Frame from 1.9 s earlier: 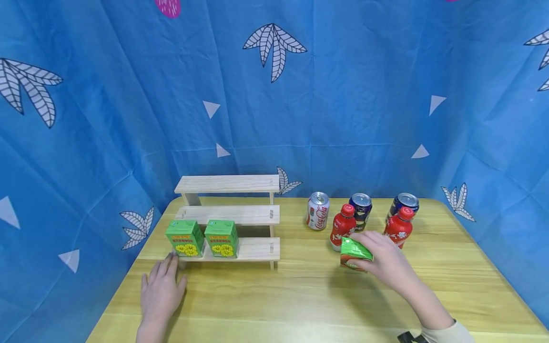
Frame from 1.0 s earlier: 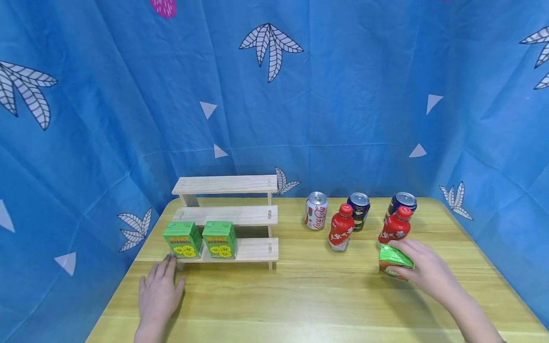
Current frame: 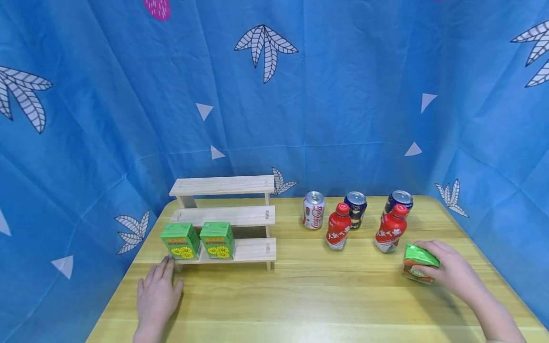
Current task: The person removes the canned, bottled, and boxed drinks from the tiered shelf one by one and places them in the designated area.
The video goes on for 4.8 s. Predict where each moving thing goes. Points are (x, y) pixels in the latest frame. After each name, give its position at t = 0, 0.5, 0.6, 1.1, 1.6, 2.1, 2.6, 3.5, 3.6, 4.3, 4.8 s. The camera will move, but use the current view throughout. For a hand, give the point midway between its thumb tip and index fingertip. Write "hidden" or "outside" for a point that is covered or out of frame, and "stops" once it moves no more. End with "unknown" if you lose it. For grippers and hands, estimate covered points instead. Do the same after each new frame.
right hand: (413, 254) (418, 253) (419, 253) (423, 251) (422, 248) (419, 247) (416, 240) (366, 237) (356, 239) (306, 244) (274, 244)

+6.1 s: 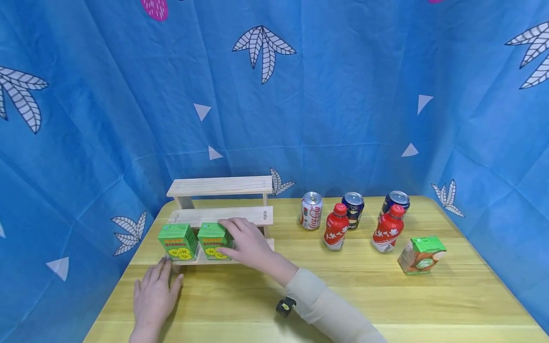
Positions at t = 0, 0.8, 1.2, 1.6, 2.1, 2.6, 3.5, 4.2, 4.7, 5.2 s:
green drink carton with yellow flowers: (214, 241) (215, 241) (215, 243) (221, 242) (237, 243) (258, 243) (299, 243) (328, 249) (347, 251) (360, 254)
right hand: (221, 234) (211, 234) (211, 236) (217, 236) (233, 238) (254, 237) (293, 237) (323, 243) (341, 245) (354, 247)

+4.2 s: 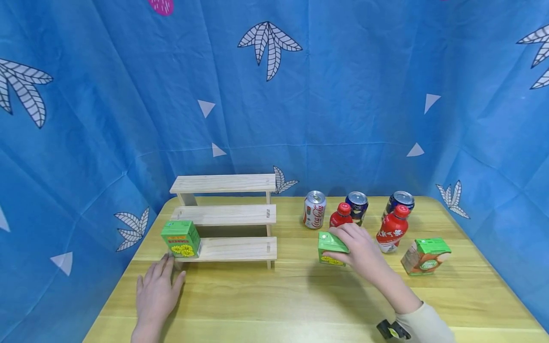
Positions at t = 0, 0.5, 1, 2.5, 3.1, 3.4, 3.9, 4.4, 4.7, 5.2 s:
green drink carton with yellow flowers: (333, 249) (352, 251) (365, 254) (376, 261) stops
right hand: (327, 242) (345, 245) (357, 247) (371, 249) (372, 248) (366, 246) (337, 245) (301, 243) (282, 241) (253, 237)

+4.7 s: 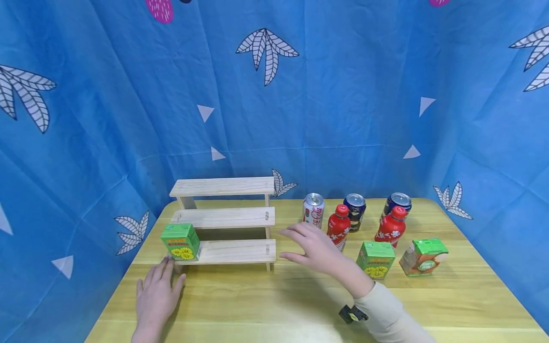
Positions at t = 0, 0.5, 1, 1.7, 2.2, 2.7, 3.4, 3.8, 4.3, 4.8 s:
green drink carton with yellow flowers: (180, 242) (180, 242) (180, 242) (180, 242) (180, 242) (181, 242) (180, 242) (186, 239) (202, 241) (222, 241)
right hand: (281, 243) (252, 239) (225, 237) (199, 233) (186, 232) (178, 233) (176, 234) (183, 232) (199, 233) (218, 234)

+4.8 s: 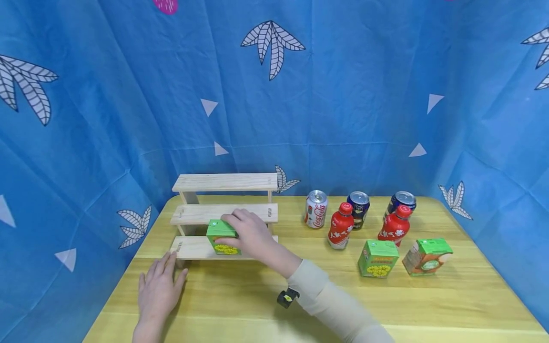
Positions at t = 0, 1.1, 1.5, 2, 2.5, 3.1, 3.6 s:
green drink carton with yellow flowers: (225, 237) (279, 242) (293, 245) (308, 249) (318, 253) (322, 257) hidden
right hand: (221, 231) (273, 235) (289, 238) (303, 242) (314, 246) (318, 249) unknown

